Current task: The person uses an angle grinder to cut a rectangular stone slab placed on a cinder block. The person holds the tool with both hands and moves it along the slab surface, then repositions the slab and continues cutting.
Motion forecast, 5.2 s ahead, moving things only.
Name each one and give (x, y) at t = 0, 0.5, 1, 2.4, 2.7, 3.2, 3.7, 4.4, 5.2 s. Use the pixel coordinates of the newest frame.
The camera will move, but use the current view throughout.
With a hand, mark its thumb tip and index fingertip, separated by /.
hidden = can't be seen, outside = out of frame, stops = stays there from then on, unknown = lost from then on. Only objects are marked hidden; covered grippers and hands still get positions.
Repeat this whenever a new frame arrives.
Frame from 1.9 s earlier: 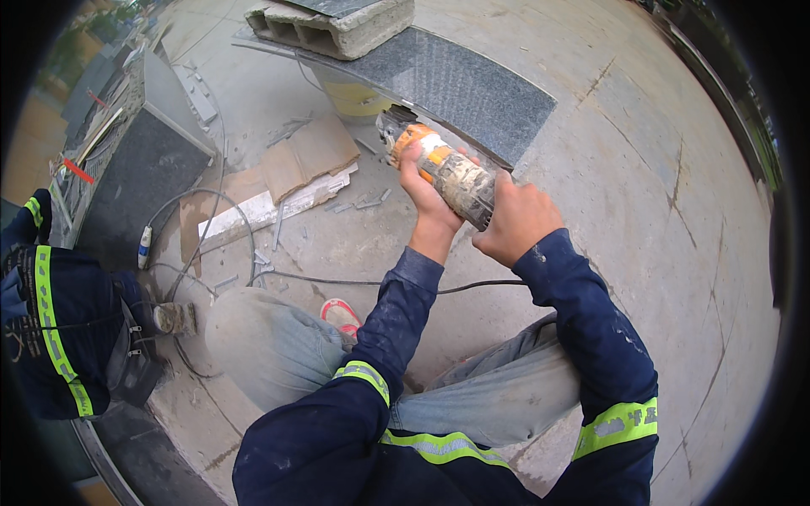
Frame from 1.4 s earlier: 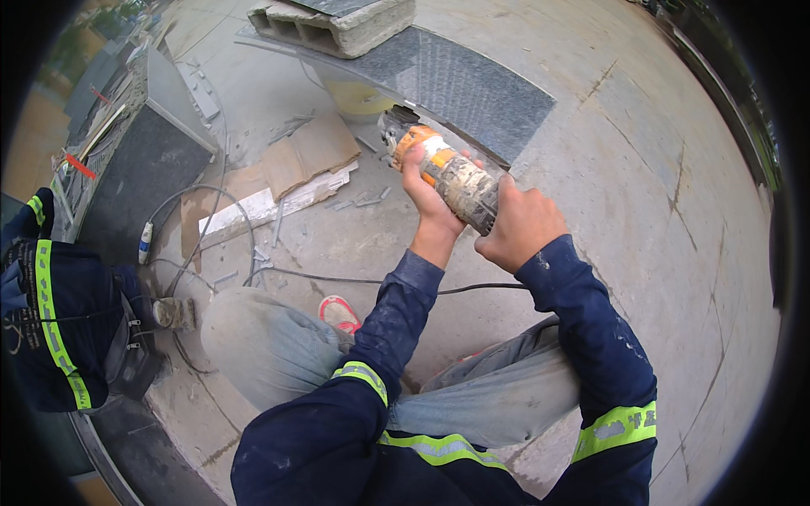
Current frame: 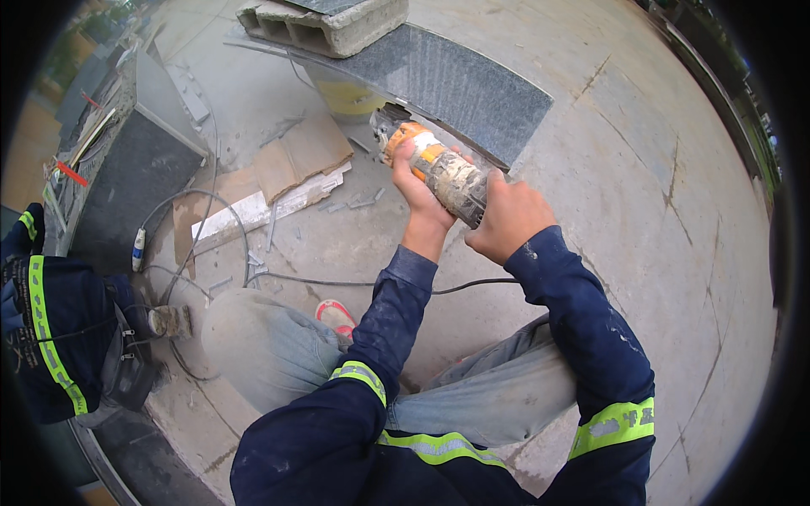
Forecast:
orange and grey angle grinder: (434, 163) (440, 168) (443, 169) (339, 181) (302, 161) (317, 171) (338, 159) (407, 160) (415, 170)
left hand: (404, 140)/(433, 139) (406, 143)/(440, 142) (407, 144)/(441, 144) (308, 167)/(336, 155) (266, 140)/(290, 130) (284, 152)/(298, 142) (307, 140)/(322, 127) (381, 136)/(400, 126) (385, 150)/(406, 140)
right hand: (483, 228)/(499, 195) (494, 234)/(507, 202) (496, 236)/(508, 203) (389, 237)/(405, 200) (359, 224)/(374, 178) (365, 230)/(373, 191) (379, 233)/(393, 189) (457, 235)/(467, 190) (467, 235)/(479, 197)

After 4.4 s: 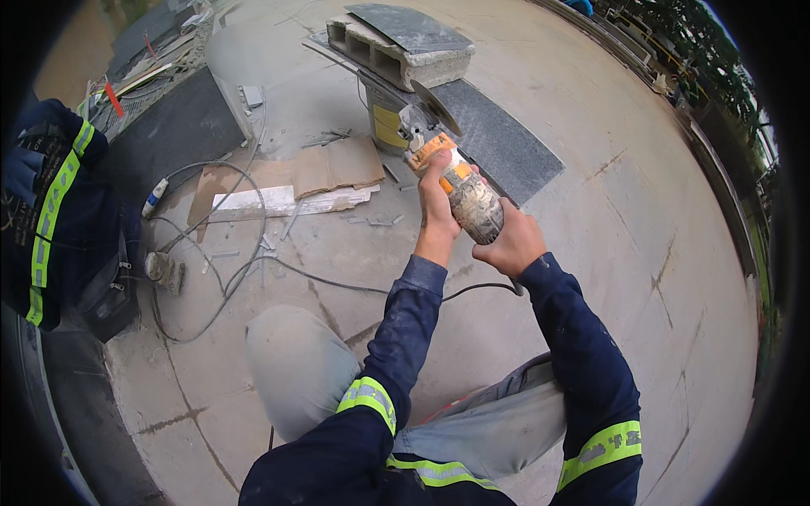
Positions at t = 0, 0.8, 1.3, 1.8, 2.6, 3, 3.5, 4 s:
orange and grey angle grinder: (456, 177) (458, 190) (459, 190) (465, 193) (465, 191) (470, 192) (472, 194) (466, 188)
left hand: (442, 152)/(454, 151) (439, 166)/(455, 166) (441, 168)/(458, 168) (445, 170)/(463, 172) (448, 167)/(465, 171) (452, 169)/(469, 172) (455, 171)/(473, 175) (450, 164)/(468, 168)
right hand: (481, 247)/(496, 214) (488, 252)/(503, 224) (490, 252)/(504, 225) (494, 253)/(509, 225) (496, 250)/(511, 226) (500, 253)/(516, 228) (507, 255)/(520, 230) (496, 246)/(513, 225)

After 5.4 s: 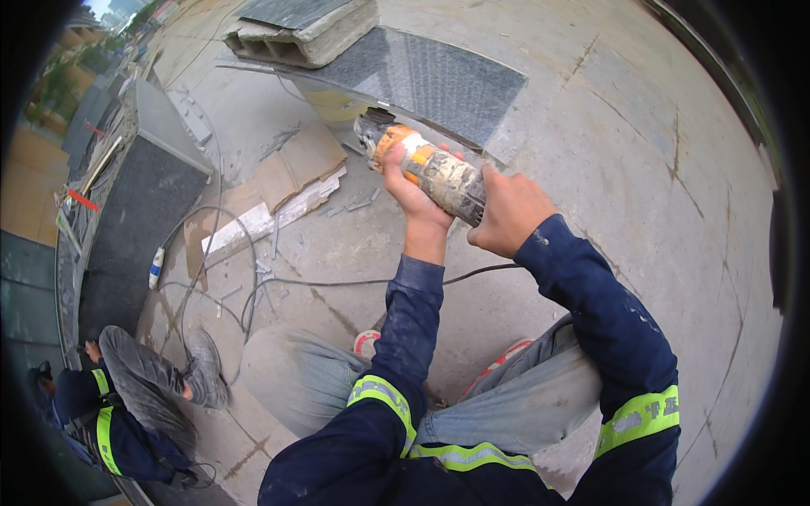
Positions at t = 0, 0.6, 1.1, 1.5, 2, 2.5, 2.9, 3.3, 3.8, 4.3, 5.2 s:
right hand: (484, 227)/(494, 189) (473, 216)/(484, 184) (476, 215)/(486, 183) (481, 223)/(491, 186) (489, 229)/(500, 193) (501, 232)/(507, 201) (486, 219)/(495, 189) (476, 213)/(487, 179) (484, 221)/(496, 186) (493, 226)/(503, 190) (496, 225)/(508, 193)

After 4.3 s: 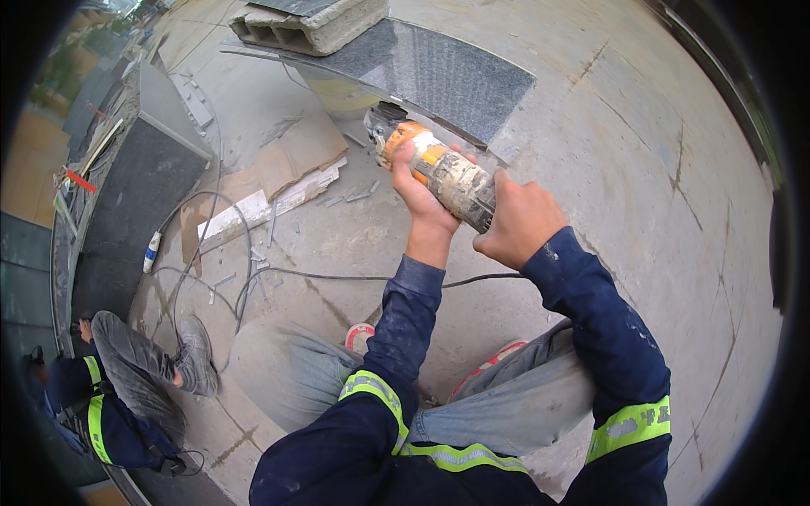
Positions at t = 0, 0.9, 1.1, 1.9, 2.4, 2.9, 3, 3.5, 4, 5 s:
orange and grey angle grinder: (435, 163) (439, 163) (434, 160) (429, 153) (433, 157) (439, 156) (441, 158) (426, 147) stops
left hand: (404, 144)/(432, 139) (405, 142)/(433, 137) (402, 139)/(430, 135) (398, 135)/(424, 131) (400, 137)/(428, 131) (402, 138)/(431, 132) (403, 137)/(431, 132) (394, 128)/(422, 125) (392, 128)/(422, 126) unknown
right hand: (492, 232)/(505, 195) (496, 230)/(510, 199) (491, 225)/(505, 194) (484, 217)/(497, 183) (490, 221)/(503, 186) (499, 224)/(509, 190) (499, 223)/(510, 190) (481, 209)/(494, 178) (477, 210)/(492, 176) (490, 215)/(501, 181)

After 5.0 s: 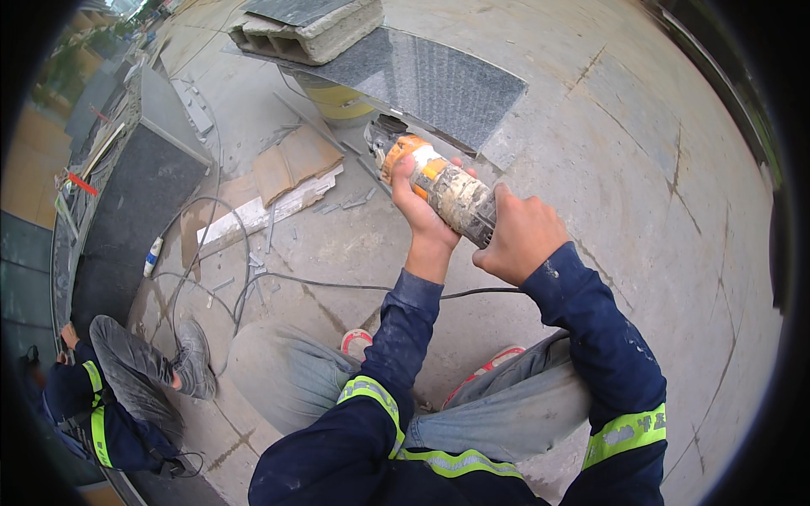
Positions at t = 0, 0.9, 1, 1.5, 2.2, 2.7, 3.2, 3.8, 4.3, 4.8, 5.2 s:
orange and grey angle grinder: (438, 180) (427, 171) (426, 170) (434, 176) (438, 178) (432, 174) (424, 169) (422, 168) (429, 171) stops
right hand: (496, 248)/(509, 214) (477, 231)/(491, 200) (478, 233)/(493, 201) (490, 242)/(501, 210) (494, 247)/(507, 213) (487, 241)/(502, 206) (478, 231)/(492, 198) (476, 230)/(491, 195) (486, 234)/(497, 204) (488, 239)/(503, 204) (489, 239)/(504, 205)

